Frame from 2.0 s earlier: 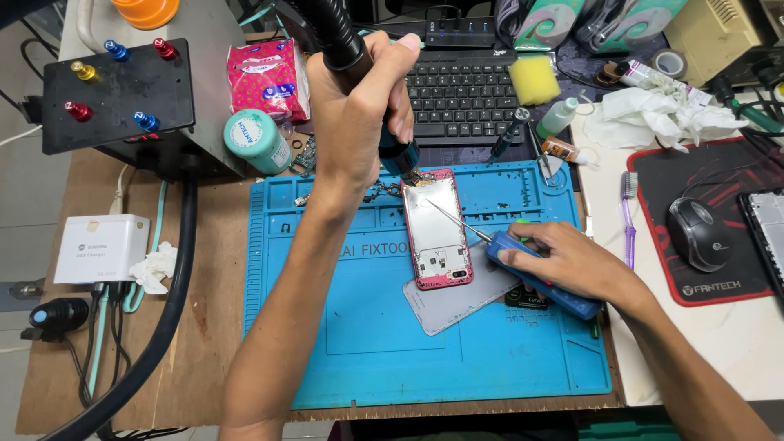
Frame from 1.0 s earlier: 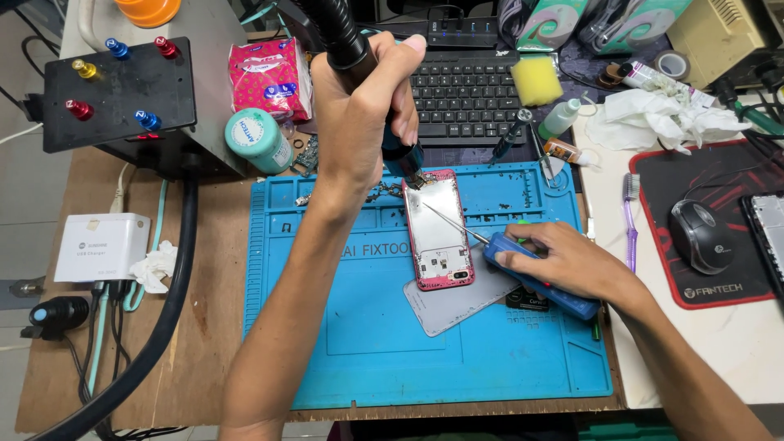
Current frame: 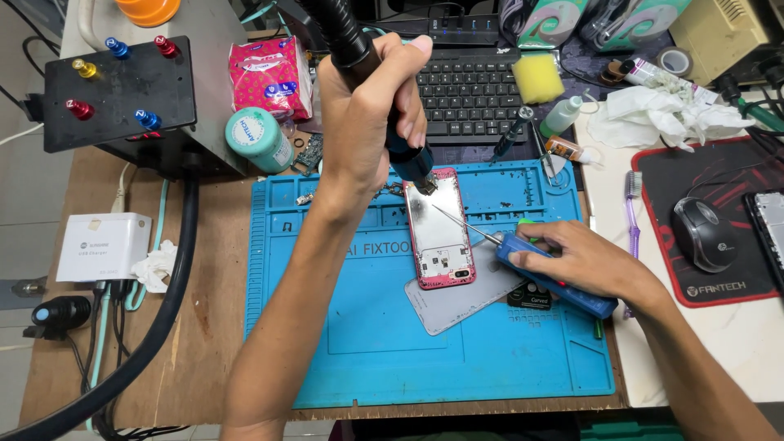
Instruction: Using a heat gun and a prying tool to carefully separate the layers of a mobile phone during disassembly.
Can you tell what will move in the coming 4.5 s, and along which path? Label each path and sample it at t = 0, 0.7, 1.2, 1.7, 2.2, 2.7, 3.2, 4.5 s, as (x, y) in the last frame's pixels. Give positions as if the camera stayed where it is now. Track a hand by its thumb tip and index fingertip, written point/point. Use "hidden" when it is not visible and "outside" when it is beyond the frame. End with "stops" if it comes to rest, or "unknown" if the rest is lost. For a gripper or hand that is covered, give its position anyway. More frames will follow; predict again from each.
black hot air gun with hose: (380, 108) (367, 102) stops
blue rotary prying tool with metal rod: (551, 273) (543, 273) (542, 272) (546, 267) (548, 268) (545, 268) (536, 270) (531, 267)
left hand: (430, 48)/(395, 110) (413, 36)/(380, 101) (415, 37)/(380, 101) (412, 36)/(378, 99) stops
right hand: (511, 255)/(511, 232) (500, 253)/(526, 264) (497, 251)/(524, 261) (504, 247)/(508, 227) (507, 246)/(519, 247) (501, 246)/(520, 254) (493, 249)/(520, 258) (488, 247)/(496, 221)

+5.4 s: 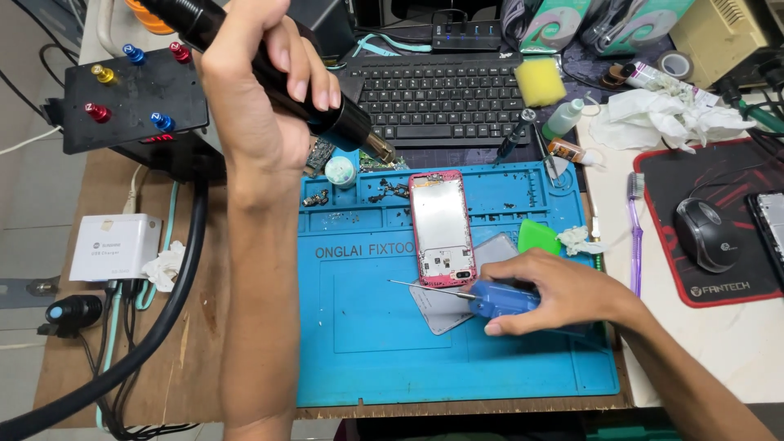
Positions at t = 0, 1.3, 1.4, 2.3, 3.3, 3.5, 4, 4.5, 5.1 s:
black hot air gun with hose: (289, 87) (332, 140) (337, 155) (344, 207) (340, 210) (340, 212) (341, 213) (339, 213) (345, 214)
blue rotary prying tool with metal rod: (523, 304) (534, 240) (537, 235) (521, 222) (517, 247) (516, 248) stops
pink phone frame: (442, 229) (444, 213) stops
left hand: (288, 4)/(270, 67) (312, 50)/(319, 131) (317, 78)/(317, 145) (323, 151)/(340, 188) (316, 151)/(329, 196) (321, 154)/(330, 196) (324, 157)/(329, 193) (321, 157)/(329, 194) (330, 159)/(334, 196)
right hand: (487, 332)/(497, 307) (508, 257)/(501, 236) (512, 250)/(511, 232) (497, 241)/(510, 200) (492, 268)/(501, 229) (493, 271)/(502, 233) (497, 277)/(508, 248) (502, 278)/(512, 249) (503, 276)/(515, 249)

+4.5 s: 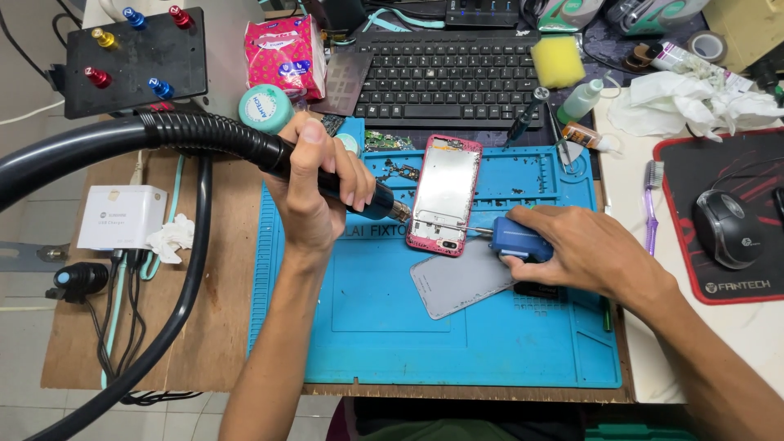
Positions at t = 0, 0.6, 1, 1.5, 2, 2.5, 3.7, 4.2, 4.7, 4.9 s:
black hot air gun with hose: (337, 186) (344, 188) (343, 188) (343, 189) (347, 191) (353, 194) (354, 193) (348, 187) stops
blue rotary prying tool with metal rod: (526, 240) (526, 240) (526, 241) (525, 245) (533, 248) (538, 248) (535, 251) (533, 247) (539, 219) (536, 220)
left hand: (319, 126)/(327, 166) (329, 129)/(333, 169) (329, 130)/(333, 169) (329, 128)/(334, 169) (339, 132)/(339, 172) (342, 133)/(347, 175) (345, 133)/(349, 174) (333, 126)/(338, 166) (323, 124)/(333, 168) (333, 126)/(340, 171)
right hand: (507, 265)/(520, 236) (509, 263)/(523, 236) (509, 264)/(522, 238) (509, 268)/(520, 241) (517, 274)/(524, 244) (525, 273)/(528, 241) (521, 276)/(524, 240) (517, 270)/(528, 244) (517, 242)/(526, 209) (518, 245)/(525, 209)

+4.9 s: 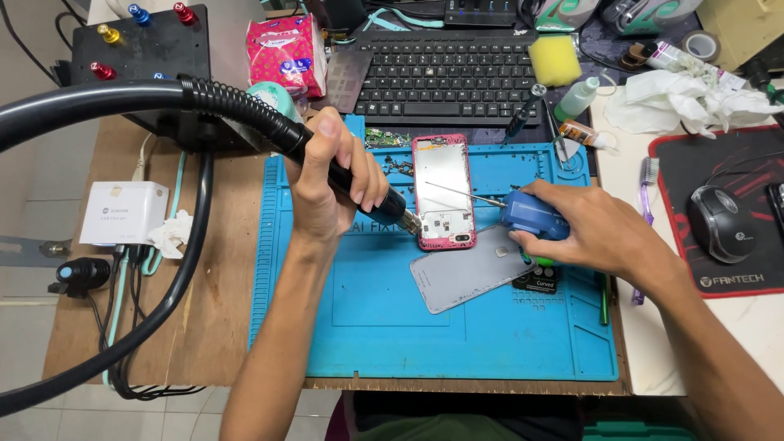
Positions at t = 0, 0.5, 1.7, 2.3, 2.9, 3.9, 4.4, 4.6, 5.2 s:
black hot air gun with hose: (350, 181) (351, 179) (362, 187) (373, 193) (365, 191) (353, 175) (353, 172) (354, 175) (362, 181)
left hand: (336, 119)/(343, 164) (340, 119)/(344, 160) (356, 125)/(357, 168) (369, 133)/(367, 174) (361, 132)/(360, 174) (333, 111)/(343, 155) (331, 112)/(341, 154) (333, 112)/(342, 157) (350, 120)/(353, 166)

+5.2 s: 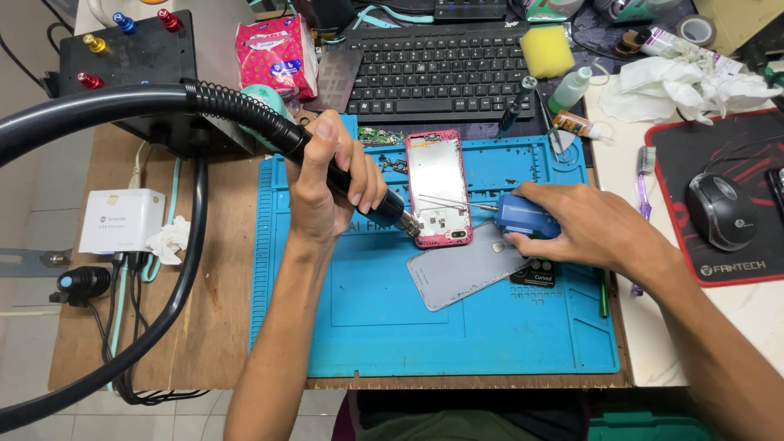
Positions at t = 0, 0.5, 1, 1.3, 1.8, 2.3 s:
left hand: (335, 121)/(341, 167) (348, 127)/(349, 171) (347, 128)/(348, 172) (351, 130)/(353, 173) (344, 127)/(345, 171) (325, 119)/(334, 163)

